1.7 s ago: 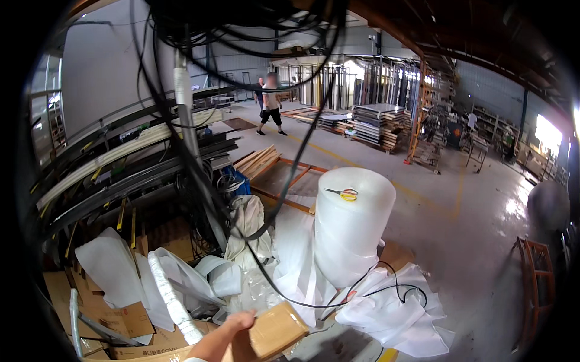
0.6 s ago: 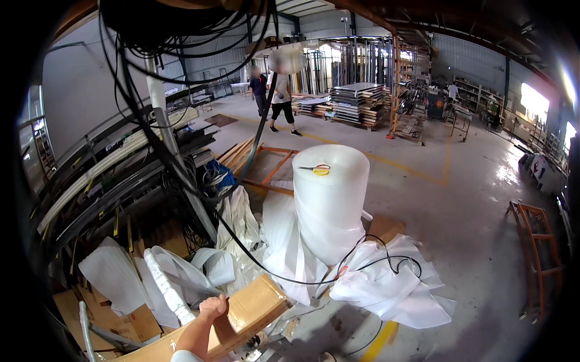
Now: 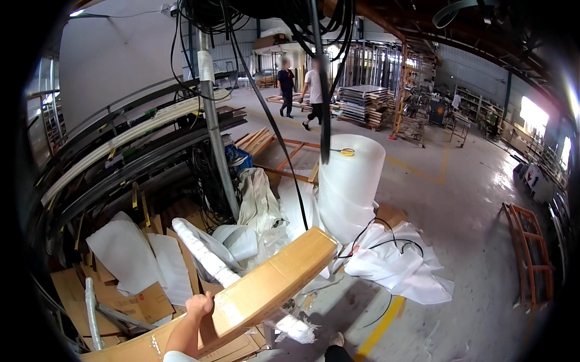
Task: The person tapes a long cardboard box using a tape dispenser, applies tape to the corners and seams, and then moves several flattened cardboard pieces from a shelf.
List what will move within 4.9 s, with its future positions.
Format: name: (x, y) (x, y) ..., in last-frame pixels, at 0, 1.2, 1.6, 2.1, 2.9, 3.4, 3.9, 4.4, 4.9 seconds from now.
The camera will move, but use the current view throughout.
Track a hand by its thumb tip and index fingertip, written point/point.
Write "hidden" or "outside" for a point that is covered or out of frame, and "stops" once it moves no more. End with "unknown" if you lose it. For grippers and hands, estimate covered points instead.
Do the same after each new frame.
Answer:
long taped cardboard box: (227, 312) (251, 306) (232, 315) (220, 322) (176, 346) outside outside outside hidden
blue and orange tape dispenser with yellow tape: hidden outside outside outside hidden hidden (150, 356) (124, 358) hidden
left hand: (208, 293)/(204, 301) (167, 322)/(163, 329) (154, 329)/(153, 330) (126, 335)/(126, 341) (115, 350)/(116, 351) (105, 347)/(106, 349) (108, 348)/(111, 355) (108, 347)/(113, 354) unknown
right hand: (350, 345)/(349, 342) outside outside outside outside outside outside/(155, 352) (119, 355)/(120, 338) unknown

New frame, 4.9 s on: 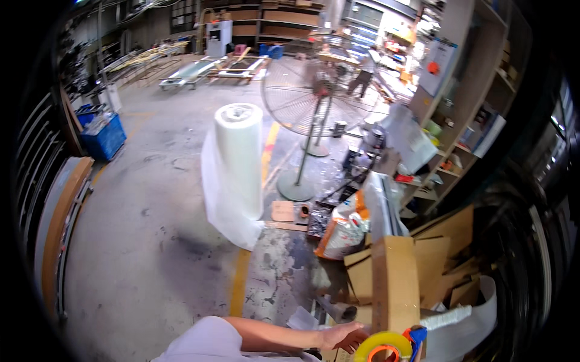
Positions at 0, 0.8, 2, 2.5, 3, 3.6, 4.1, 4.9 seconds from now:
long taped cardboard box: (397, 303) (397, 303) (397, 303) (397, 303) (397, 303) (397, 303) (397, 303) outside
blue and orange tape dispenser with yellow tape: (388, 350) hidden (223, 92) (239, 107) hidden hidden hidden hidden
left hand: (361, 328)/(372, 343) (256, 236)/(249, 235) (231, 122)/(228, 124) (233, 117)/(235, 119) (257, 159)/(258, 158) (340, 314)/(343, 308) outside outside
right hand: outside/(408, 340) (241, 234)/(233, 212) (289, 268)/(303, 267) (229, 342)/(222, 349) (244, 339)/(242, 342) outside outside outside

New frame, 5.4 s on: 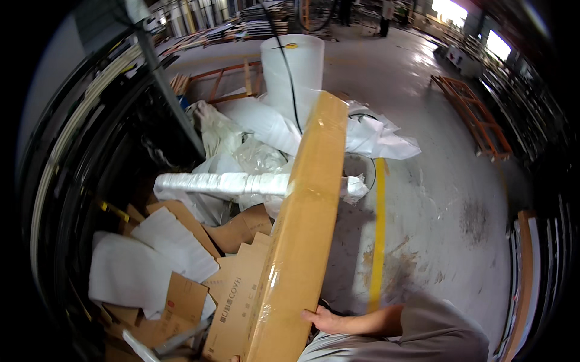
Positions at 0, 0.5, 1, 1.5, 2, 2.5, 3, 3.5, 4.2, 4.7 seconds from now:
long taped cardboard box: (288, 294) (312, 336) (319, 323) (281, 342) (276, 352) outside outside outside outside outside
left hand: (230, 354)/outside outside outside (268, 348)/(275, 351) (263, 334)/(271, 336) outside outside outside outside outside
right hand: (299, 312)/(292, 306) (333, 304)/(316, 315) (330, 290)/(321, 291) (301, 266)/(295, 269) (304, 258)/(303, 260) (307, 254)/(310, 256) (302, 266)/(305, 264) (286, 357)/(274, 354) outside/(225, 361) outside/(220, 355)

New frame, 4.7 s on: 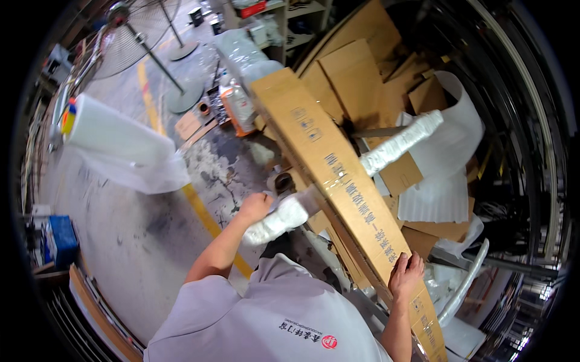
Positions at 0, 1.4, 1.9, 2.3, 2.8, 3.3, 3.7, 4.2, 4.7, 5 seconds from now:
long taped cardboard box: (367, 222) (359, 202) stops
stack of flattened cardboard sheets: (344, 50) (344, 50) (344, 50) (332, 62) (331, 62) (363, 80) (375, 112) (314, 81) (314, 87) (315, 80)
left hand: (269, 199)/(266, 202) (168, 206)/(165, 208) (237, 88)/(245, 99) (312, 56)/(306, 60) (320, 68)/(317, 73) (359, 92)/(358, 88) (364, 136)/(369, 127) (315, 90)/(307, 81) (290, 83)/(284, 83) (298, 83)/(294, 84)
right hand: (404, 256)/(412, 254) (339, 159)/(364, 144) (293, 145)/(332, 134) (287, 140)/(321, 141) (285, 139)/(318, 138) (286, 135)/(317, 138) (288, 136)/(320, 136) stops

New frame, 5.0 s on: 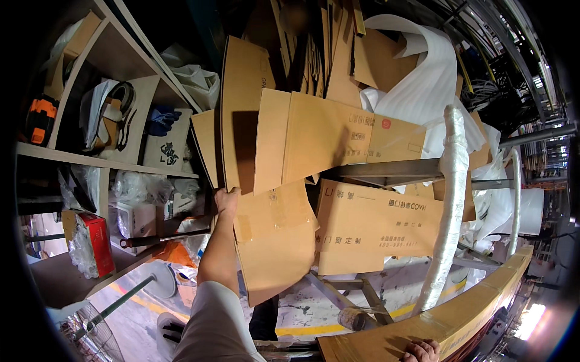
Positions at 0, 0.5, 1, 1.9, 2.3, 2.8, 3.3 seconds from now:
stack of flattened cardboard sheets: (246, 163) (290, 159) (308, 162) (317, 167) (310, 187) (305, 170) (302, 164)
left hand: (237, 190)/(233, 192) (302, 180)/(288, 169) (329, 179)/(313, 165) (345, 181)/(317, 171) (289, 192)/(281, 189) (308, 179)/(295, 176) (305, 172)/(301, 159)

